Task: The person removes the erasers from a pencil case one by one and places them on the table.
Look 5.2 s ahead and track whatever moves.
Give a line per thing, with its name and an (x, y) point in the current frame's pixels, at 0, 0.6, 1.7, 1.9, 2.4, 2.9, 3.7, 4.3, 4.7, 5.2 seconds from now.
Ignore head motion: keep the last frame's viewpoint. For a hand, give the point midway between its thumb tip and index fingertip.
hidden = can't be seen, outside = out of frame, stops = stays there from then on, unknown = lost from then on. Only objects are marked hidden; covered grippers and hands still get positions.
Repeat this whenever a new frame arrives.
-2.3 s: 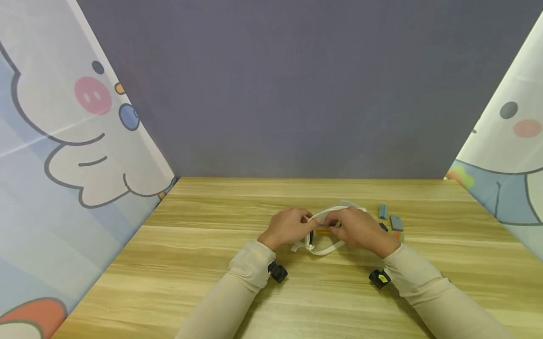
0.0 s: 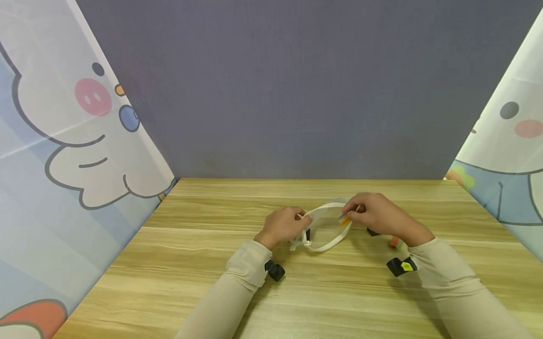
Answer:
orange stick eraser: (347, 219) (358, 212) (370, 208) (371, 207) (373, 210) (373, 214) (371, 217) stops
right hand: (348, 217) (361, 210) (373, 207) (375, 206) (377, 206) (379, 209) (377, 216) (379, 217) stops

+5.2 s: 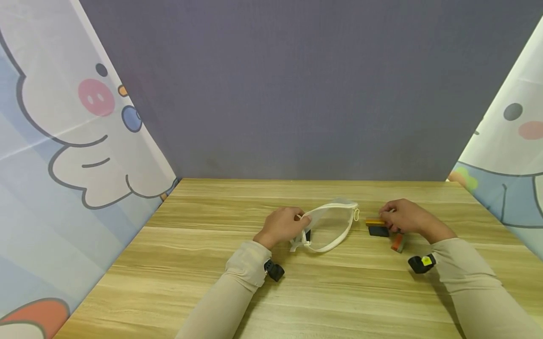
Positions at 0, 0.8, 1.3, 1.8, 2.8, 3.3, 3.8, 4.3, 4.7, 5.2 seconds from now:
left hand: (309, 219) (310, 219) (309, 221) (302, 227) (304, 226) (310, 229) (308, 233) (306, 235) (303, 237) (306, 240)
right hand: (384, 220) (387, 217) (383, 214) (370, 211) (354, 218) (346, 221) (338, 223) (326, 234) (319, 239) (314, 240)

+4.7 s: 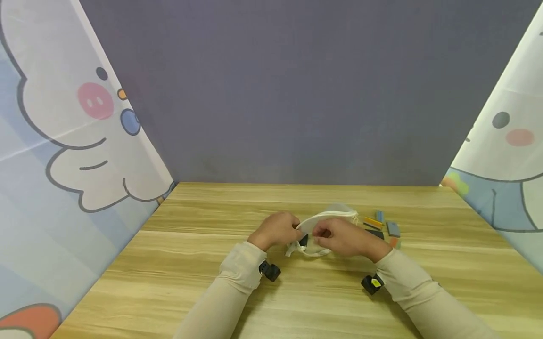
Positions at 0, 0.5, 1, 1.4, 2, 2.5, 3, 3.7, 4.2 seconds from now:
right hand: (315, 243) (310, 243) (307, 240) (306, 241) (305, 244) (305, 247) stops

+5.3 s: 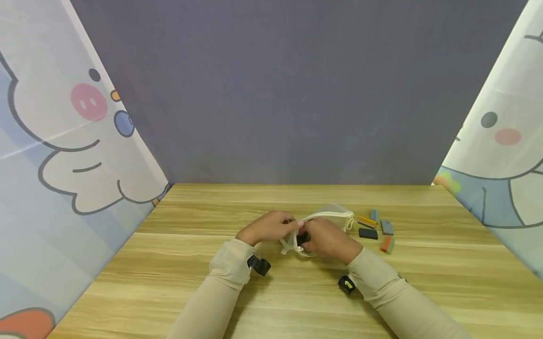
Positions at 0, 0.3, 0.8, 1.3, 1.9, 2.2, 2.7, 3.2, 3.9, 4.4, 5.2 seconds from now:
translucent white mesh pencil case: (318, 224) (317, 226) (316, 225) (310, 226) (307, 231) (310, 230) (308, 231) stops
black eraser: (303, 238) (304, 239) (305, 239) (313, 233) (325, 229) (331, 230) (347, 220) (359, 222) (365, 225) (372, 236) (365, 245)
left hand: (301, 231) (301, 231) (300, 230) (300, 232) (296, 233) (294, 232) (291, 231) stops
right hand: (301, 247) (302, 248) (302, 242) (310, 236) (322, 235) (328, 236) (343, 226) (358, 227) (366, 231) (370, 244) (366, 255)

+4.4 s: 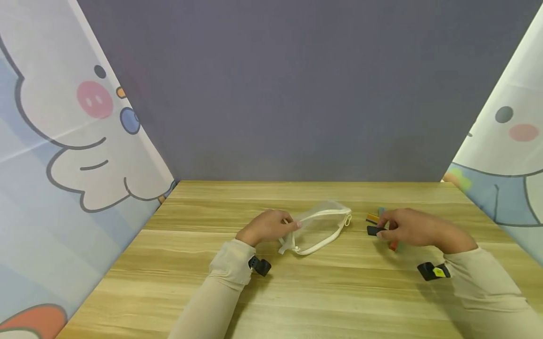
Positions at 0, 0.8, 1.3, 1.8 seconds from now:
black eraser: (383, 231) (376, 240) (377, 243) (374, 248)
right hand: (381, 239) (377, 249) (379, 253) (380, 255)

